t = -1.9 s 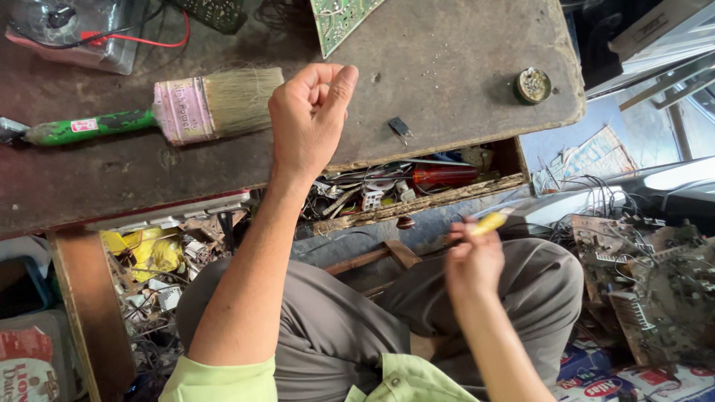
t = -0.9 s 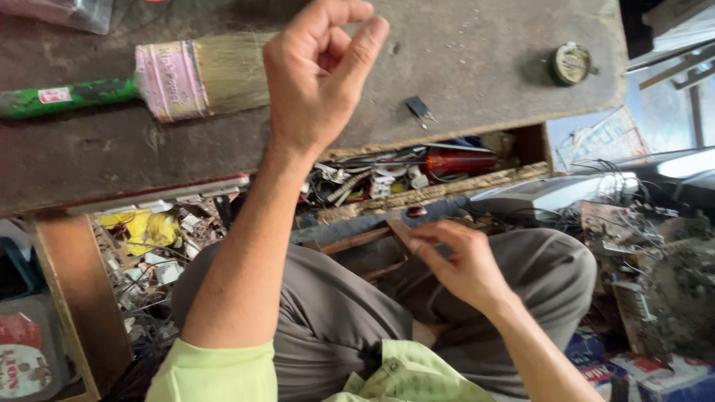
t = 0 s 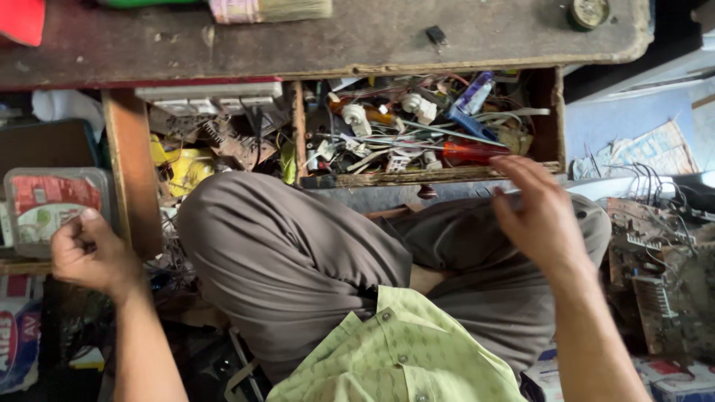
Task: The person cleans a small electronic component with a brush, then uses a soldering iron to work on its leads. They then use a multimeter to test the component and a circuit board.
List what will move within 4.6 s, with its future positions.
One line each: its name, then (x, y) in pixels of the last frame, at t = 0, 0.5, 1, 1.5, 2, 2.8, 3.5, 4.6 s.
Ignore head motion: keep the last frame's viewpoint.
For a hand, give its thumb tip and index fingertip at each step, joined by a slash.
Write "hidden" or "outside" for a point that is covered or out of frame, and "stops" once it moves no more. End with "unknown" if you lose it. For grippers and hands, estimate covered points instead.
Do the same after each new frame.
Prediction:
wooden drawer of tools and wires: (430, 128) (430, 128) (430, 128) (430, 128) (429, 134) (430, 150) (430, 150) (440, 129)
orange-handled screwdriver: (389, 118) (389, 118) (389, 118) (394, 108) (393, 135) stops
blue-handled tool: (467, 123) (467, 123) (467, 123) (467, 123) (467, 123) (467, 123) (481, 174) (435, 94)
left hand: (83, 203)/(89, 207) (86, 234)/(100, 236) (76, 258)/(101, 261) (75, 247)/(99, 251) (82, 223)/(96, 229) (80, 202)/(94, 213) (86, 202)/(97, 219) (90, 197)/(100, 209)
right hand: (496, 189)/(496, 156) (548, 176)/(546, 150) (459, 206)/(481, 176) (536, 128)/(529, 111) (438, 192)/(442, 170) (501, 168)/(502, 150) (520, 195)/(499, 173) (451, 191)/(453, 169)

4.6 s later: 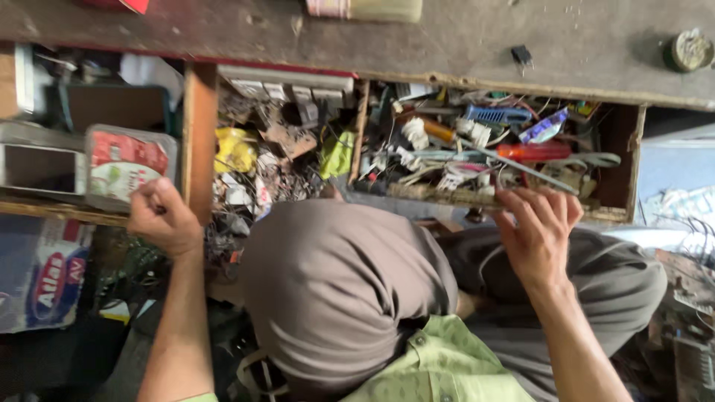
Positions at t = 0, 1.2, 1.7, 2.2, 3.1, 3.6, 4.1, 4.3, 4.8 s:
wooden drawer of tools and wires: (497, 151) (512, 130) stops
analog multimeter: hidden outside outside outside outside outside (443, 28) (448, 21) (448, 21)
red test probe: hidden hidden hidden hidden (609, 235) (558, 234) (665, 264) outside (490, 157)
black test probe: hidden hidden hidden hidden (578, 286) (540, 287) (616, 294) (650, 250) hidden

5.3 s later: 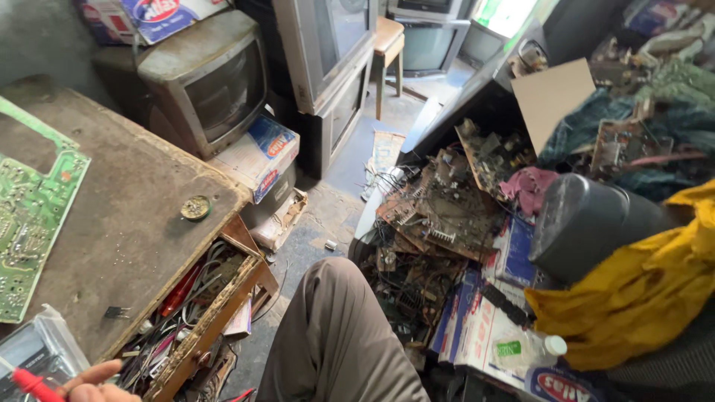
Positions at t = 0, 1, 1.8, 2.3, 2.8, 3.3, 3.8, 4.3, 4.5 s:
red test probe: (34, 386) (242, 345) (241, 323) (240, 312) (303, 322) (316, 279) (255, 294) (226, 269) (225, 273)
black test probe: hidden hidden outside (135, 379) (288, 308) (298, 263) (244, 286) (216, 270) (215, 272)
small black transistor: (114, 313) (114, 313) (114, 313) (114, 313) (114, 313) (147, 302) (142, 302) (155, 297) (161, 297)
left hand: (101, 344)/(120, 329) (258, 371)/(256, 350) outside (147, 377)/(149, 358) (158, 333)/(145, 321) (141, 308)/(136, 307) (153, 301)/(146, 294) (154, 292)/(162, 288) (151, 292)/(167, 288)
right hand: (612, 102)/(629, 80) (339, 299)/(322, 288) (342, 255)/(326, 230) (250, 288)/(223, 294) (295, 313)/(286, 310) (311, 273)/(298, 248) (255, 292)/(236, 278) (197, 296)/(192, 274) (190, 295)/(188, 276)

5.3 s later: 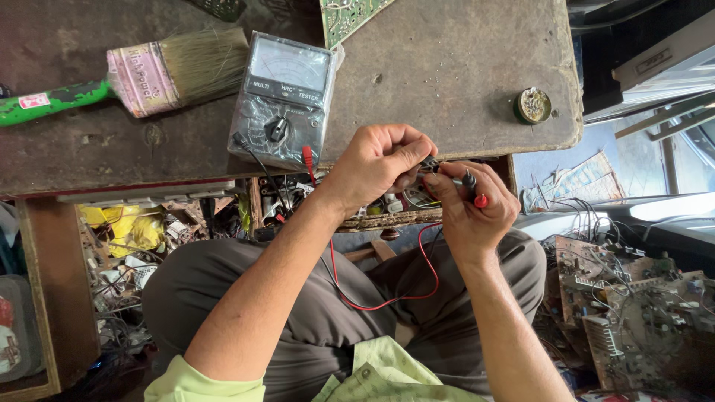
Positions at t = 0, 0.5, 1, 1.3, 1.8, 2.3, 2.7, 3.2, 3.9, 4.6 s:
red test probe: (480, 201) (499, 199) (457, 255) (538, 225) (430, 156) (431, 169) (442, 185) (465, 165) (478, 175) (429, 184)
black test probe: (468, 182) (492, 180) (446, 213) (395, 200) (382, 143) (389, 141) (375, 137) (387, 129) (382, 130) (382, 143)
small black transistor: (429, 163) (411, 150) (407, 136) (407, 136) (403, 137) (415, 149) (429, 135) (429, 135) (408, 129) (398, 123)
left hand: (428, 145)/(433, 158) (415, 134)/(413, 133) (433, 217)/(457, 194) (399, 177)/(416, 152) (395, 143)/(390, 131) (400, 146)/(393, 133) (393, 142)/(386, 132) (399, 137)/(393, 122) (400, 138)/(389, 126) (397, 144)/(386, 129)
right hand: (433, 172)/(447, 165) (466, 189)/(478, 173) (445, 234)/(429, 216) (492, 196)/(478, 183) (405, 151)/(424, 137) (432, 179)/(432, 158) (438, 183)/(433, 163) (444, 170)/(463, 136) (486, 162)/(485, 139) (413, 167)/(421, 147)

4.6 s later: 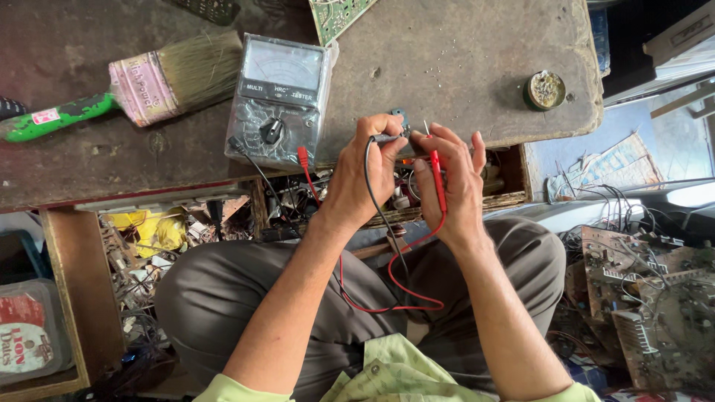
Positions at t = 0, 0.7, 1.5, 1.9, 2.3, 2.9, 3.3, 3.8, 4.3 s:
red test probe: (437, 179) (450, 164) (456, 166) (456, 166) (504, 184) (451, 149) (472, 141) (462, 152) (461, 148)
black test probe: (385, 138) (374, 158) (369, 157) (371, 154) (420, 243) (372, 276) (378, 141) (370, 123) (379, 121)
left hand: (402, 139)/(388, 124) (391, 149)/(375, 149) (388, 148)/(372, 147) (389, 147)/(373, 145) (410, 230)/(420, 221) (391, 220)/(394, 209) (406, 125)/(393, 111) (397, 122)/(387, 113) (400, 127)/(393, 120)
right hand: (420, 161)/(426, 140) (432, 152)/(436, 140) (433, 155)/(432, 144) (434, 152)/(435, 141) (465, 189)/(478, 162) (412, 147)/(435, 131) (500, 126)/(465, 121) (440, 144)/(441, 134) (438, 140)/(437, 131)

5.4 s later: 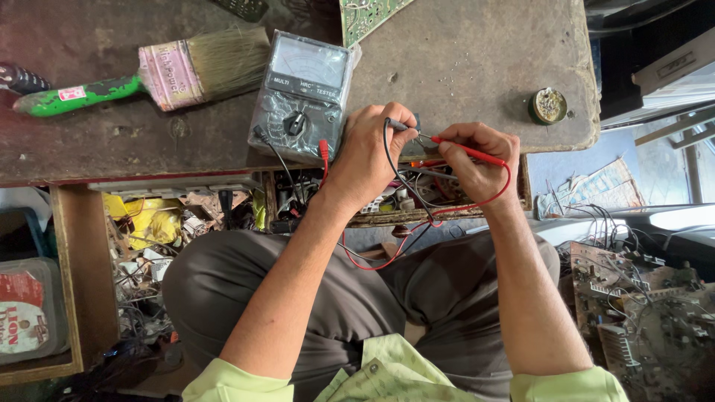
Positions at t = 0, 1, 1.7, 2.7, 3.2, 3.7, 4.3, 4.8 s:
analog multimeter: (302, 97) (302, 97) (302, 97) (302, 97) (302, 97) (302, 97) (302, 96) (380, 110)
red test probe: (469, 152) (469, 150) (475, 168) (477, 166) (479, 164) (486, 156) (432, 128) (467, 130)
black test probe: (399, 125) (404, 132) (403, 154) (398, 160) (403, 159) (402, 163) (228, 119) (337, 147)
small black transistor: (414, 121) (414, 121) (414, 121) (414, 121) (414, 121) (414, 121) (404, 136) (424, 116)
left hand: (416, 131)/(408, 124) (415, 136)/(411, 124) (412, 157)/(413, 135) (410, 157)/(412, 137) (403, 158)/(414, 137) (403, 162)/(416, 136) (243, 88)/(260, 95) (355, 126)/(361, 156)
right hand: (448, 144)/(445, 136) (448, 141)/(446, 134) (451, 157)/(449, 151) (454, 157)/(451, 150) (457, 156)/(454, 149) (465, 144)/(463, 139) (408, 127)/(419, 121) (437, 121)/(448, 119)

